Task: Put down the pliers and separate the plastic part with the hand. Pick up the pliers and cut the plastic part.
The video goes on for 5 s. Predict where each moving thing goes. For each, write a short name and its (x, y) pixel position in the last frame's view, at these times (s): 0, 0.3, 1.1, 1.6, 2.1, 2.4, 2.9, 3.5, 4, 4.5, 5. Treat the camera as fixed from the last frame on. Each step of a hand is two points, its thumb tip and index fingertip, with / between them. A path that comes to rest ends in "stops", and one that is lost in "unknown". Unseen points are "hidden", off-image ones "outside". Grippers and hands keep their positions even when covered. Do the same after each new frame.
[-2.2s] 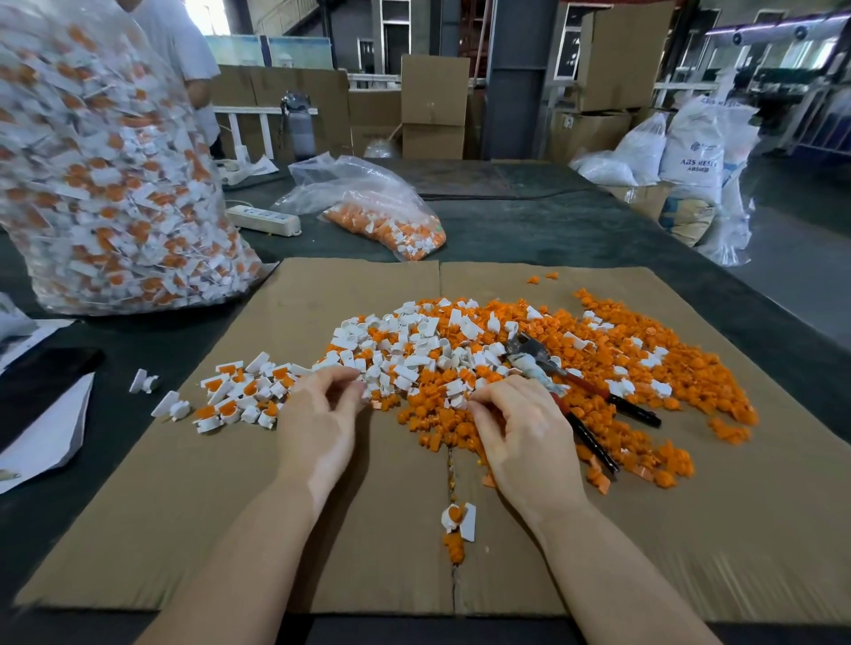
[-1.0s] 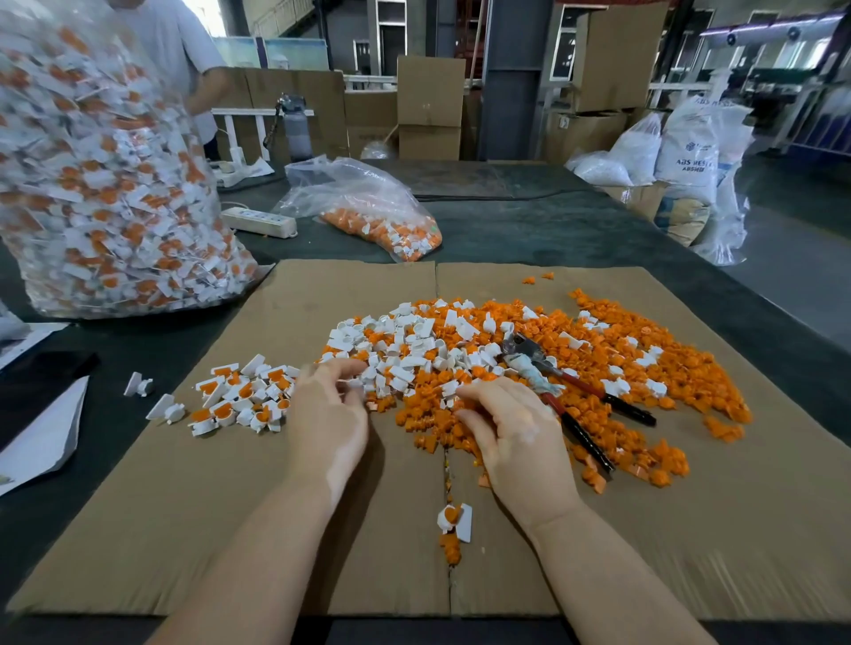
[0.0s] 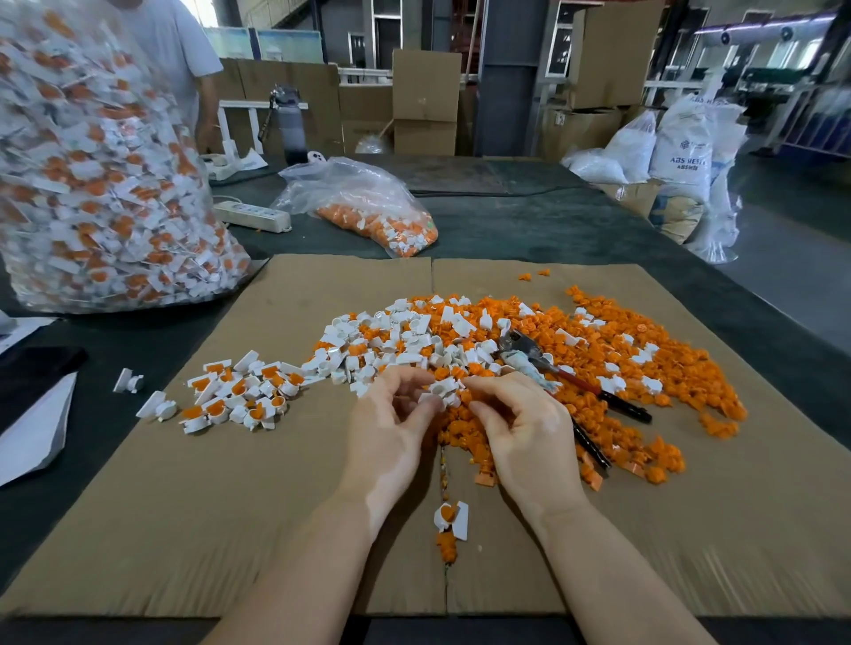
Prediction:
left hand: (438, 393)/(438, 377) (437, 391)/(438, 368) (435, 393)/(437, 380) (444, 402)/(446, 392) (443, 405)/(446, 394) (433, 397)/(435, 387) (435, 401)/(437, 390) (442, 404)/(438, 390) (445, 405)/(441, 391) (442, 405)/(437, 390) (435, 398)/(433, 382)
right hand: (473, 399)/(466, 377) (473, 395)/(468, 375) (458, 406)/(460, 412) (461, 417)/(476, 436) (462, 416)/(476, 436) (447, 413)/(459, 425) (450, 412)/(443, 398) (446, 415)/(443, 391) (446, 414)/(446, 395) (490, 378)/(506, 353) (528, 385)/(572, 375)

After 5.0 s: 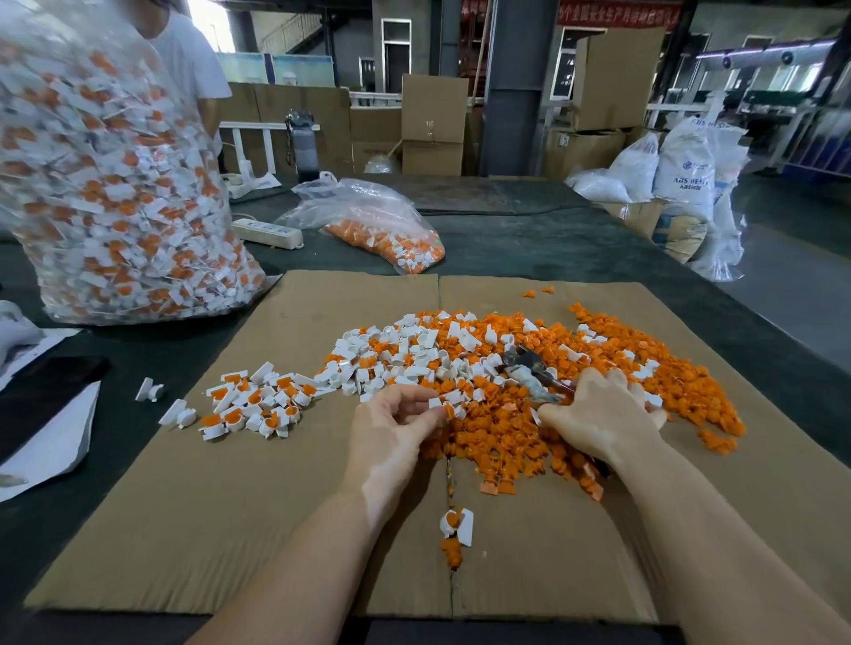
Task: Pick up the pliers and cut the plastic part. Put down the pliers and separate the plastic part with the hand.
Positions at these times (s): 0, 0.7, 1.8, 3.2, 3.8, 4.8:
pliers with red and black handles: (561, 394) (494, 403) (517, 396) (565, 402) stops
small white plastic part: (436, 403) (423, 361) (419, 375) (448, 413) (448, 412) hidden
left hand: (442, 408)/(441, 393) (429, 364)/(421, 356) (424, 377)/(416, 366) (460, 426)/(463, 393) (455, 426)/(453, 396) (427, 426)/(421, 427)
right hand: (532, 398)/(574, 389) (488, 398)/(497, 436) (493, 390)/(509, 397) (460, 419)/(458, 420) (468, 412)/(467, 408) (472, 416)/(467, 414)

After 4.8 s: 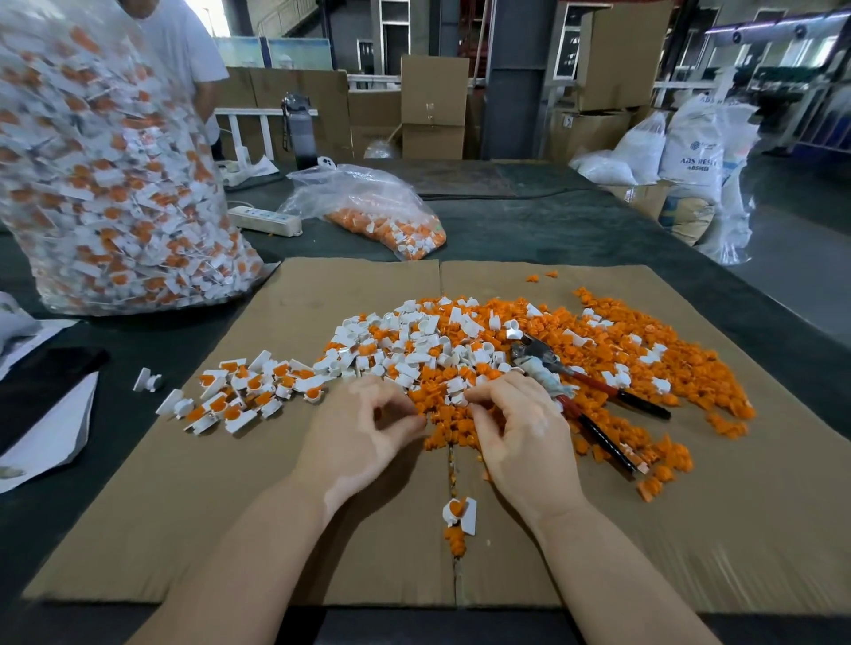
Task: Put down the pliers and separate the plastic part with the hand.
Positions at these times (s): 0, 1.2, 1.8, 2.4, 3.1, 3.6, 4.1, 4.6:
small white plastic part: hidden (375, 387) (400, 376) (457, 387) (453, 384) (456, 388) (450, 391) (449, 392)
left hand: (428, 414)/(422, 415) (382, 389)/(379, 379) (406, 375)/(406, 355) (457, 394)/(456, 392) (454, 385)/(458, 385) (455, 393)/(456, 391) (449, 394)/(458, 377) (458, 392)/(457, 381)
right hand: (474, 403)/(469, 402) (479, 396)/(472, 384) (479, 395)/(475, 384) (480, 395)/(472, 382) (471, 396)/(478, 401) (466, 399)/(472, 410) (465, 400)/(458, 376) (464, 403)/(457, 380)

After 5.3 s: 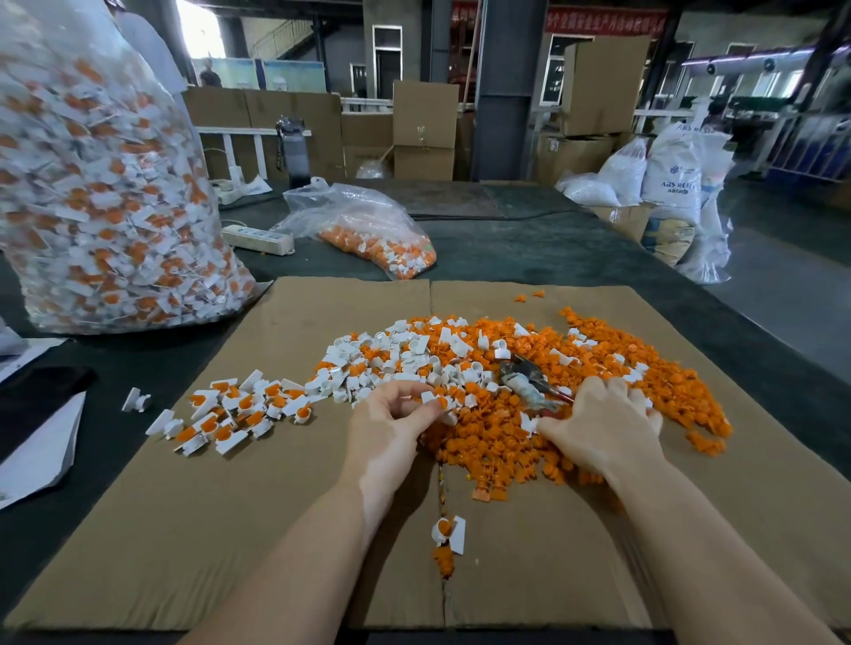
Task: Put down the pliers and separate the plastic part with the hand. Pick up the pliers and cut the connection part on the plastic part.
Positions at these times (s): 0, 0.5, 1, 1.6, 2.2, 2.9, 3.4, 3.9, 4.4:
pliers with red and black handles: (556, 403) (494, 400) (485, 415) (491, 412) (540, 399) stops
small white plastic part: (431, 398) (422, 370) (415, 374) (414, 375) (428, 396) (443, 411) (442, 415) hidden hidden
left hand: (440, 396)/(436, 383) (431, 369)/(424, 362) (423, 378)/(419, 369) (417, 370)/(414, 360) (423, 390)/(426, 377) (445, 422)/(447, 384) (449, 421)/(456, 384) (384, 388)/(382, 384) (340, 396)/(340, 387)
right hand: (533, 410)/(580, 398) (474, 401)/(487, 432) (479, 430)/(473, 441) (465, 424)/(491, 412) (496, 394)/(520, 363) (467, 414)/(458, 404) (454, 422)/(450, 417) (461, 415)/(460, 411) (462, 420)/(462, 418)

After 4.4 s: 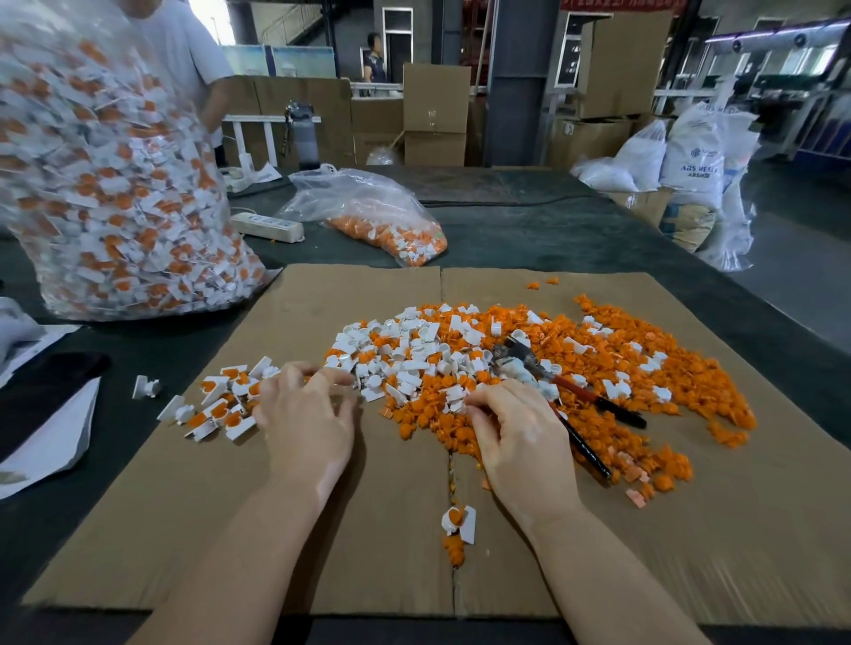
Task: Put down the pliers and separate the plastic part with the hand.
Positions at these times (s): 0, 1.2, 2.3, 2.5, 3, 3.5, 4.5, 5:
small white plastic part: hidden hidden (426, 339) (435, 341) (453, 391) (456, 395) (454, 397) (449, 399)
left hand: (349, 384)/(349, 375) (408, 351)/(407, 337) (430, 340)/(430, 317) (435, 339)/(434, 325) (454, 396)/(453, 385) (457, 397)/(456, 397) (458, 405)/(461, 403) (448, 404)/(459, 386)
right hand: (472, 410)/(472, 407) (474, 401)/(473, 400) (474, 405)/(476, 402) (475, 402)/(475, 399) (481, 394)/(483, 398) (481, 394)/(479, 392) (466, 409)/(476, 423) (464, 407)/(456, 384)

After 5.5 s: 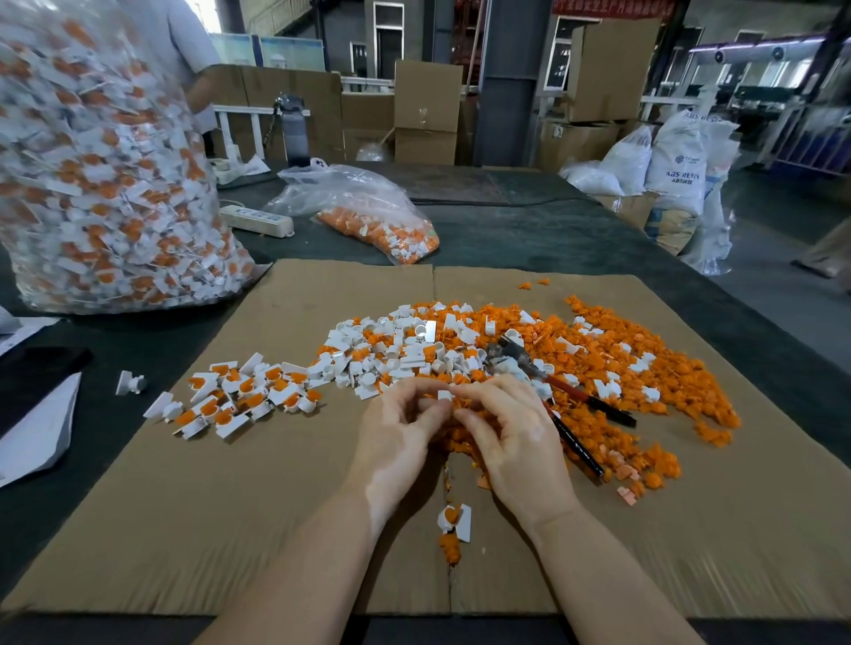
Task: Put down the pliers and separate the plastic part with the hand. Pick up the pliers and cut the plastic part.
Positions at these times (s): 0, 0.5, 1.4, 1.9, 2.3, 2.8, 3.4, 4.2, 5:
pliers with red and black handles: (547, 390) (547, 390) (547, 390) (546, 386) (513, 383) (495, 393) (497, 403) (506, 398) (542, 386)
small white plastic part: (445, 396) (445, 396) (443, 394) (440, 391) (431, 356) (420, 351) (425, 363) (413, 359) (431, 390)
left hand: (448, 400)/(456, 386) (452, 399)/(455, 386) (449, 398)/(449, 384) (448, 393)/(449, 380) (437, 359)/(431, 349) (427, 352)/(422, 343) (430, 368)/(428, 358) (420, 357)/(416, 345) (422, 384)/(437, 374)
right hand: (459, 407)/(454, 386) (460, 408)/(454, 387) (525, 374)/(554, 367) (531, 389)/(566, 376) (485, 374)/(505, 407) (470, 388)/(477, 419) (462, 396)/(489, 420) (474, 394)/(506, 402) (448, 404)/(439, 390)

